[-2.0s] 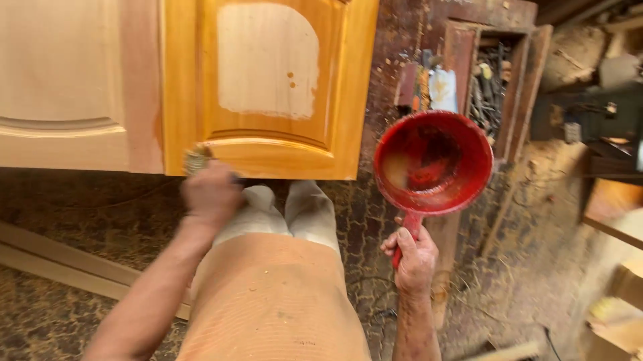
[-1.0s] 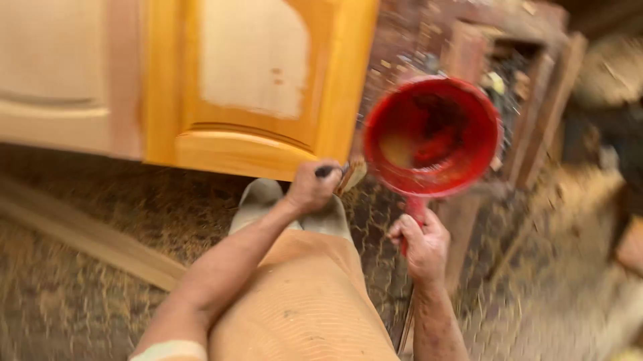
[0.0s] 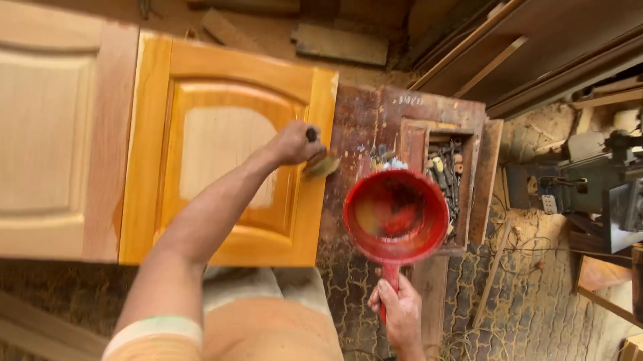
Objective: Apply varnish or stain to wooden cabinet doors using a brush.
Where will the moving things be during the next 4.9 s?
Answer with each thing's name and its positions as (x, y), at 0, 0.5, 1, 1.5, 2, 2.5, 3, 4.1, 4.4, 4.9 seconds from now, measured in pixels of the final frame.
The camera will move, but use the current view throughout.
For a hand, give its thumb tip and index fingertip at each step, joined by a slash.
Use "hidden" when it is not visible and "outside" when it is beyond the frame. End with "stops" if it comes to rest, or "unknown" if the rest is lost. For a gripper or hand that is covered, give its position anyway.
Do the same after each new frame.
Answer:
red plastic dipper: (396, 220) (395, 209) (383, 199) (392, 196) (379, 203) (361, 207) (361, 209) (379, 205) (385, 206) (385, 210)
black-handled paintbrush: (318, 154) (186, 58) (178, 256) (205, 92) (227, 201) (277, 218) (302, 192) (301, 135) (281, 233) (235, 233)
left hand: (323, 148)/(312, 150) (185, 51)/(183, 56) (189, 241)/(173, 251) (197, 99)/(197, 111) (230, 195)/(223, 201) (271, 234)/(271, 231) (296, 188)/(301, 187) (295, 150)/(295, 154) (275, 227)/(275, 233) (232, 231)/(232, 233)
right hand: (383, 281)/(377, 272) (378, 265)/(373, 256) (372, 257)/(366, 250) (377, 256)/(372, 248) (368, 261)/(364, 254) (355, 265)/(354, 262) (358, 266)/(354, 267) (368, 262)/(362, 256) (373, 263)/(367, 255) (373, 267)/(367, 259)

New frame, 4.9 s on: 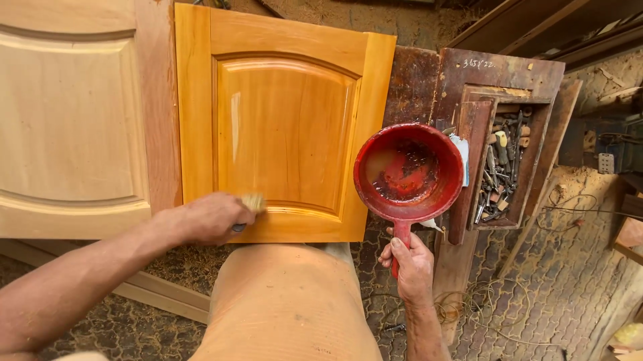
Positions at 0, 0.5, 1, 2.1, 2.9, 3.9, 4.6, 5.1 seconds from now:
red plastic dipper: (408, 176) (412, 179) (420, 180) (420, 185) (427, 184) (439, 176) (434, 147) (408, 157)
black-handled paintbrush: (247, 212) (247, 196) (333, 86) (293, 192) (334, 87) (339, 201) (167, 103) (342, 215)
left hand: (243, 210)/(244, 211) (244, 195)/(251, 188) (329, 108)/(332, 114) (288, 195)/(286, 199) (331, 86)/(330, 93) (340, 204)/(337, 203) (144, 99)/(151, 108) (345, 232)/(349, 232)
right hand: (396, 239)/(389, 229) (398, 241)/(391, 231) (399, 241)/(392, 232) (401, 245)/(394, 236) (406, 245)/(400, 234) (427, 239)/(417, 228) (427, 213)/(418, 205) (417, 217)/(409, 214)

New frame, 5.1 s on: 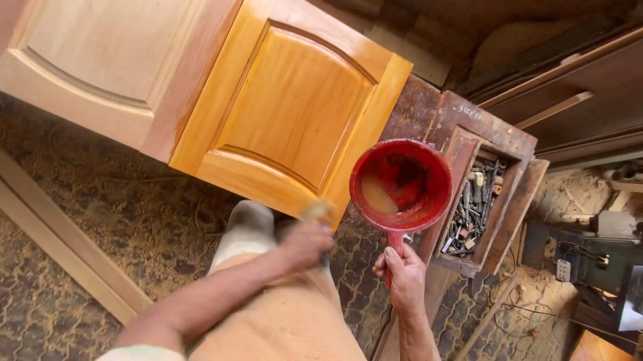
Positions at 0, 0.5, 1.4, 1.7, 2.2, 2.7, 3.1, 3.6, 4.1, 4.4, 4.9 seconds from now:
red plastic dipper: (400, 189) (358, 192) (245, 121) (259, 122) (302, 137) (310, 162) (308, 150) (314, 151) (312, 144) (313, 142) (321, 140)
black-handled paintbrush: (320, 227) (132, 126) (186, 115) (172, 81) (257, 12) (211, 118) (100, 65) outside outside outside (177, 97)
left hand: (317, 244)/(320, 246) (137, 130)/(142, 126) (177, 123)/(190, 116) (153, 77)/(169, 72) (261, 6)/(259, 15) (189, 124)/(182, 123) (90, 86)/(78, 86) outside/(266, 2) outside (281, 7)/(274, 15) (174, 94)/(166, 99)
right hand: (391, 249)/(384, 245) (346, 247)/(341, 252) (251, 179)/(250, 184) (255, 174)/(251, 176) (264, 182)/(264, 180) (266, 200)/(267, 196) (266, 190)/(267, 187) (269, 189)/(271, 185) (272, 182)/(272, 180) (270, 181)/(271, 178) (280, 182)/(280, 179)

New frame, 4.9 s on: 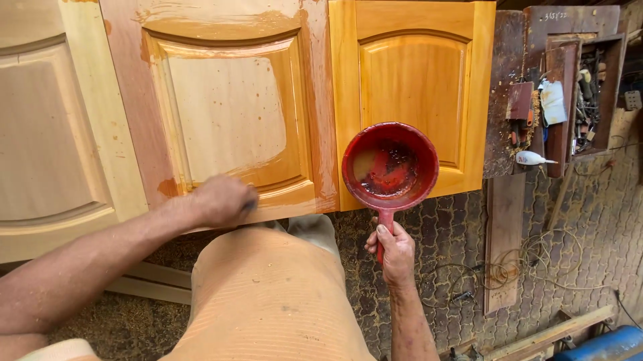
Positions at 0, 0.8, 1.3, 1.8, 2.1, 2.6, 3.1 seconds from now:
red plastic dipper: (390, 169) (369, 158) (359, 146) (349, 150) (327, 140) (295, 131) (298, 135)
black-handled paintbrush: (247, 204) (245, 209) (208, 204) (136, 143) outside (130, 67) (139, 131)
left hand: (244, 202)/(240, 212) (247, 221)/(245, 226) (226, 214)/(225, 220) (133, 127)/(128, 140) (104, 6)/(104, 26) (141, 70)/(140, 90) (140, 128)/(141, 145)
right hand: (381, 227)/(374, 221) (373, 214)/(367, 211) (367, 204)/(361, 203) (354, 207)/(349, 210) (331, 201)/(326, 204) (308, 193)/(307, 197) (309, 193)/(308, 196)

